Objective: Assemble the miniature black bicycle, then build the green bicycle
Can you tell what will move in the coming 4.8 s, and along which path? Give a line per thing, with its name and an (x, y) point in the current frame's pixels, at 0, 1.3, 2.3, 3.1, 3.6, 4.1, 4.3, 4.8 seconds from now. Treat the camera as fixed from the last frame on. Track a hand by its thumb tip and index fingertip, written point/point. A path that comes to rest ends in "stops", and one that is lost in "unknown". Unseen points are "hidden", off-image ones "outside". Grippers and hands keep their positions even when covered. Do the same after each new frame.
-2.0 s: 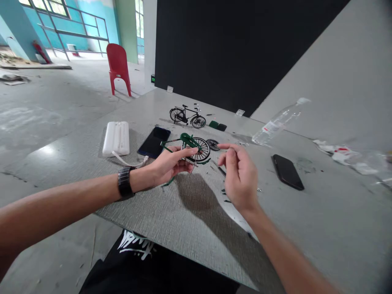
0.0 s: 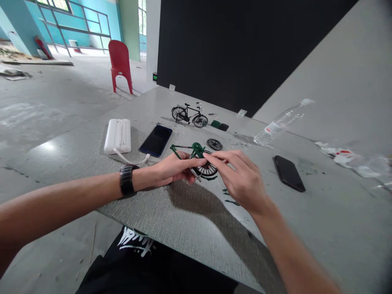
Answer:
left hand: (209, 159)/(203, 167) (206, 155)/(203, 162) stops
right hand: (217, 164)/(203, 154) (214, 165)/(202, 157) (210, 164)/(203, 155) (200, 164)/(201, 166) stops

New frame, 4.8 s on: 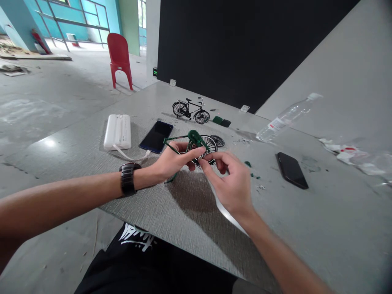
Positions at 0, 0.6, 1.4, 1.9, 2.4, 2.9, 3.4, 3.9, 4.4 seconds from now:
left hand: (207, 148)/(200, 159) (209, 152)/(203, 158) (207, 149)/(200, 157) (206, 150)/(200, 158) (205, 155)/(197, 161) stops
right hand: (202, 160)/(204, 164) (202, 159)/(204, 164) (204, 159)/(205, 163) (202, 162)/(203, 165) (196, 168)/(200, 170) (193, 172)/(199, 171) stops

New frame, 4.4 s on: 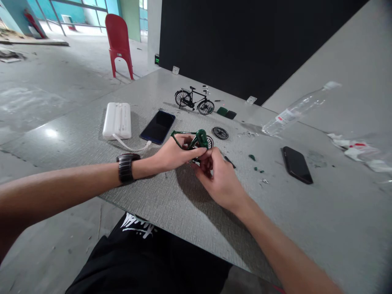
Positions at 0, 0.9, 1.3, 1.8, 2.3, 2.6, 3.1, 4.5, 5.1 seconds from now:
left hand: (207, 149)/(201, 153) (202, 152)/(202, 154) (199, 154)/(198, 154) (198, 155)/(199, 155) (196, 158)/(194, 159) (196, 159)/(194, 160) (197, 158)/(194, 159) (209, 151)/(204, 152) (209, 145)/(198, 151)
right hand: (196, 167)/(201, 163) (191, 168)/(200, 166) (190, 169)/(198, 166) (190, 170)/(198, 168) (189, 171)/(196, 168) (189, 171)/(196, 169) (190, 171)/(199, 170) (207, 150)/(208, 135) (304, 172)/(273, 200)

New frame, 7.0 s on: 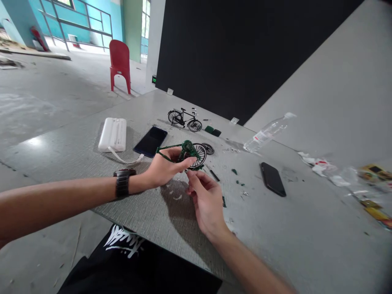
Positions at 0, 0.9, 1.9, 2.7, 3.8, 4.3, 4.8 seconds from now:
tiny metal axle pin: hidden hidden (207, 165) (208, 154) (199, 165) stops
left hand: (198, 158)/(190, 164) (198, 155)/(190, 164) (192, 145)/(188, 152) (194, 152)/(190, 160) (199, 163)/(192, 170) stops
right hand: (188, 171)/(187, 175) (192, 168)/(193, 170) (210, 163)/(210, 165) (212, 155)/(212, 155) (203, 166)/(201, 166) stops

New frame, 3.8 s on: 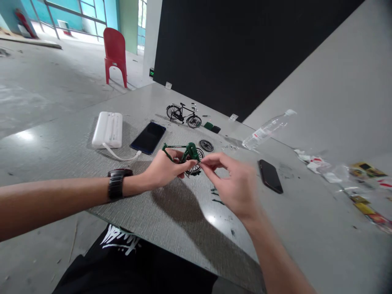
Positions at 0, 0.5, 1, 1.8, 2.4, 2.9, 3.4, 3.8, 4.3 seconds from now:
left hand: (199, 161)/(191, 167) (197, 163)/(193, 167) (198, 162)/(190, 168) (200, 161)/(196, 167) (198, 163)/(188, 166) (195, 163)/(188, 167) (194, 163)/(198, 156) stops
right hand: (203, 163)/(202, 164) (203, 167)/(200, 167) (204, 166)/(200, 166) (202, 164)/(204, 167) (199, 166)/(206, 165) (197, 165)/(204, 165) (201, 165)/(209, 167) stops

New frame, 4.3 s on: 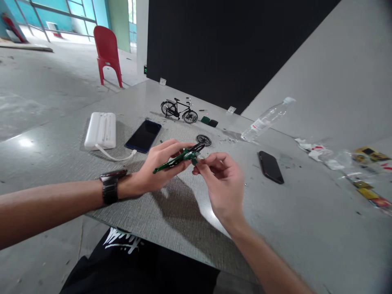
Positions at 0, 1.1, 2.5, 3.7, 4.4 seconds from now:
left hand: (189, 160)/(195, 148) (187, 162)/(196, 148) (189, 172)/(204, 150) stops
right hand: (197, 159)/(205, 163) (198, 160)/(206, 164) (202, 171)/(208, 163) (202, 170)/(206, 164) (202, 169)/(201, 173)

